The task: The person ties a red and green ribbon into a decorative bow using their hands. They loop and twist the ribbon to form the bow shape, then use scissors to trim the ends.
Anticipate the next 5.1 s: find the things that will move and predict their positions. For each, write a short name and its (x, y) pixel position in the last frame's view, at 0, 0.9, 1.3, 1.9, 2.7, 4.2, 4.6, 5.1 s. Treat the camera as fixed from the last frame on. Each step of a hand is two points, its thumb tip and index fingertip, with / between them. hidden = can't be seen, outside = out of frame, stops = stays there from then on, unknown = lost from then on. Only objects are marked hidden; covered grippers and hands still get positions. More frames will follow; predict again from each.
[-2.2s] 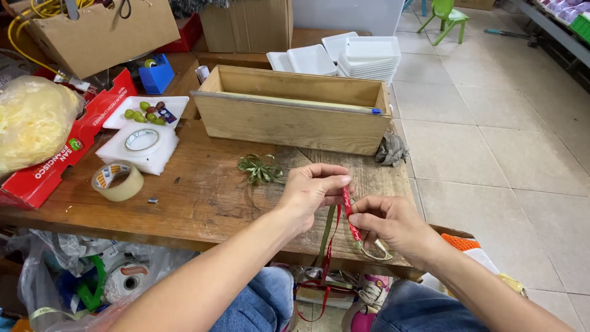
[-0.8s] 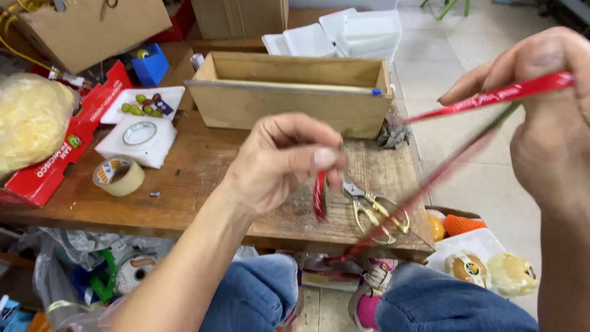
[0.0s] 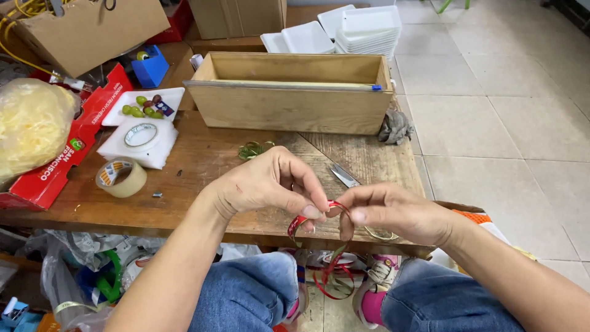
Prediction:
red and green ribbon pair: (332, 205) (339, 167) (345, 161) (365, 157) (387, 172) (387, 175) stops
left hand: (316, 221)/(326, 206) (324, 179)/(331, 166) (330, 170)/(338, 156) (347, 182)/(352, 156) (376, 195)/(376, 184) (381, 186)/(381, 174) (383, 187)/(384, 176) (382, 188)/(381, 180)
right hand: (355, 214)/(331, 216) (360, 188)/(351, 171) (364, 186)/(354, 170) (389, 147)/(387, 139) (407, 137)/(405, 125) (403, 136)/(399, 125) (396, 142)/(392, 131) (393, 142)/(389, 132)

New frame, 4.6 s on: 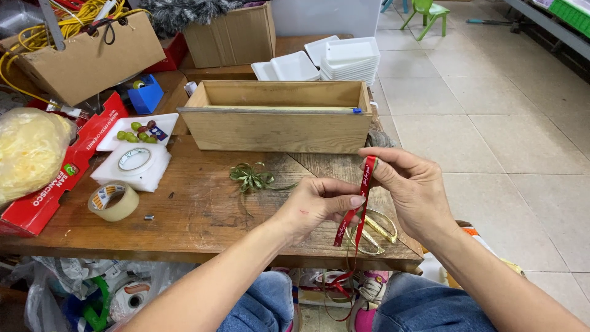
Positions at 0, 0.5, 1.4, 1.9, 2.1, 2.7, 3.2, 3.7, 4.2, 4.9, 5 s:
red and green ribbon pair: (364, 194) (364, 193) (328, 176) (334, 179) (333, 178) (335, 176) stops
left hand: (362, 201)/(363, 191) (362, 202)/(362, 195) (328, 166)/(329, 162) (329, 164)/(331, 159) (329, 165)/(331, 160) (331, 162)/(331, 158) (330, 163)/(330, 160) (335, 166)/(335, 161) stops
right hand: (371, 159)/(368, 150) (368, 159)/(365, 150) (333, 194)/(332, 173) (343, 178)/(336, 176) (342, 180)/(336, 180) (346, 180)/(336, 176) (342, 179)/(334, 177) (345, 176)/(337, 174) (342, 176)/(336, 170) (340, 181)/(337, 175) (342, 178)/(336, 175)

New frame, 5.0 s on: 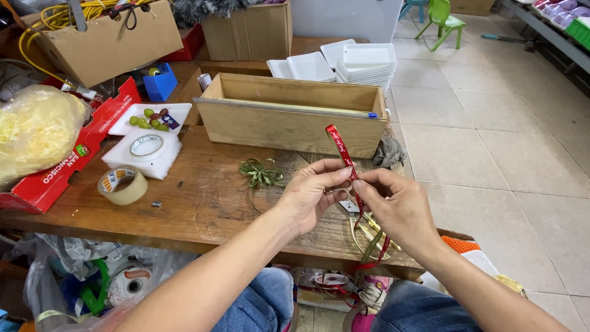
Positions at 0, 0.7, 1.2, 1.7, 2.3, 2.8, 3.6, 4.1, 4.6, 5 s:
red and green ribbon pair: (355, 177) (357, 176) (360, 178) (358, 176) (356, 178) (359, 182) (357, 185) (356, 191) (361, 200) (359, 198)
left hand: (350, 171)/(350, 164) (353, 172)/(354, 166) (355, 175)/(355, 167) (355, 176)/(354, 172) (354, 178)/(354, 175) (355, 178)/(355, 174) (355, 180)/(355, 177) (358, 191)/(361, 190) (359, 207)/(362, 203) (358, 199)/(358, 197)
right hand: (358, 180)/(353, 177) (358, 178)/(356, 173) (363, 177)/(362, 173) (363, 181)/(361, 176) (361, 186)/(359, 180) (361, 179)/(362, 172) (349, 182)/(354, 165) (375, 166)/(367, 156) (380, 167)/(377, 158) (385, 174)/(380, 156)

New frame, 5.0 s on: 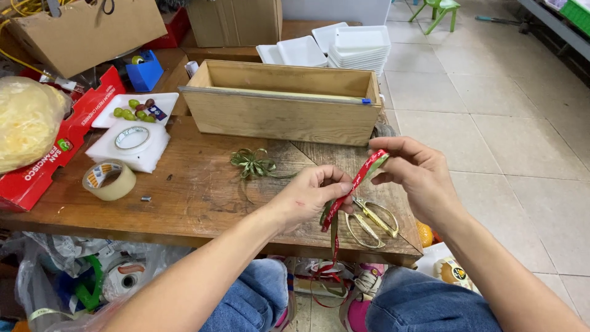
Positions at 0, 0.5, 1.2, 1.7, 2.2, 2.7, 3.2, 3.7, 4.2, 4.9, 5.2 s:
red and green ribbon pair: (352, 187) (351, 190) (347, 193) (346, 183) (351, 187) (354, 188) (353, 190) (346, 172) (349, 164) (343, 164) (341, 161)
left hand: (351, 188)/(351, 186) (349, 192)/(351, 188) (344, 193)/(347, 190) (348, 182)/(349, 178) (351, 182)/(353, 179) (354, 184)/(351, 174) (356, 189)/(352, 178) (345, 161)/(341, 155) (348, 165)/(345, 161) stops
right hand: (379, 162)/(374, 143) (373, 174)/(368, 155) (386, 168)/(377, 150) (354, 184)/(352, 178) (355, 176)/(357, 175) (358, 176)/(362, 180) (355, 180)/(360, 182) (342, 174)/(347, 164) (353, 166)/(354, 162) (352, 172)/(346, 168) (350, 172)/(344, 171)

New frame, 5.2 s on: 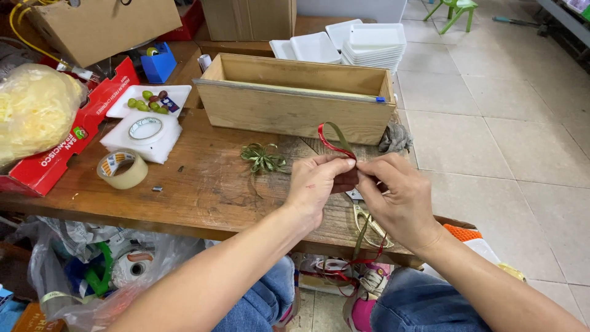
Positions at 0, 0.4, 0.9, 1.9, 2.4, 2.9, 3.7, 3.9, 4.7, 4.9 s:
red and green ribbon pair: (353, 159) (349, 155) (350, 178) (363, 186) (358, 182) (363, 185) (350, 184) (348, 185) (354, 184) (347, 179)
left hand: (356, 163)/(354, 161) (357, 161)/(354, 160) (350, 165)/(349, 166) (362, 185)/(364, 180) (356, 183)/(359, 181) (364, 190)/(362, 178) (355, 182)/(354, 177) (351, 185)/(352, 181) (354, 186)/(356, 189) (348, 177)/(349, 174)
right hand: (362, 170)/(357, 169) (361, 180)/(352, 175) (361, 184)/(354, 170) (368, 168)/(367, 174) (362, 172)/(359, 172) (364, 174)/(364, 176) (362, 174)/(357, 166) (388, 160)/(385, 151) (367, 167)/(375, 163) (370, 167)/(371, 156)

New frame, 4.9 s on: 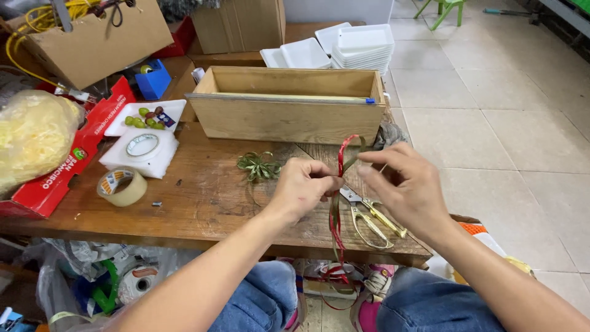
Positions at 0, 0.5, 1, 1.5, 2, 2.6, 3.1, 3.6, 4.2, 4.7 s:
red and green ribbon pair: (339, 182) (350, 187) (323, 174) (292, 155) (288, 151) (289, 150) (290, 149) (287, 146) stops
left hand: (340, 179)/(341, 176) (354, 186)/(352, 179) (324, 156)/(320, 151) (288, 136)/(287, 133) (282, 139)/(278, 136) (285, 139)/(279, 135) (285, 135)/(285, 132) (280, 133)/(279, 132) stops
right hand: (360, 169)/(360, 157) (364, 166)/(365, 139) (344, 204)/(333, 183) (347, 211)/(343, 165) (358, 191)/(353, 173) (362, 186)/(352, 182) (368, 190)/(351, 185) (363, 193)/(356, 172) (362, 191)/(358, 180) (364, 185)/(361, 186)

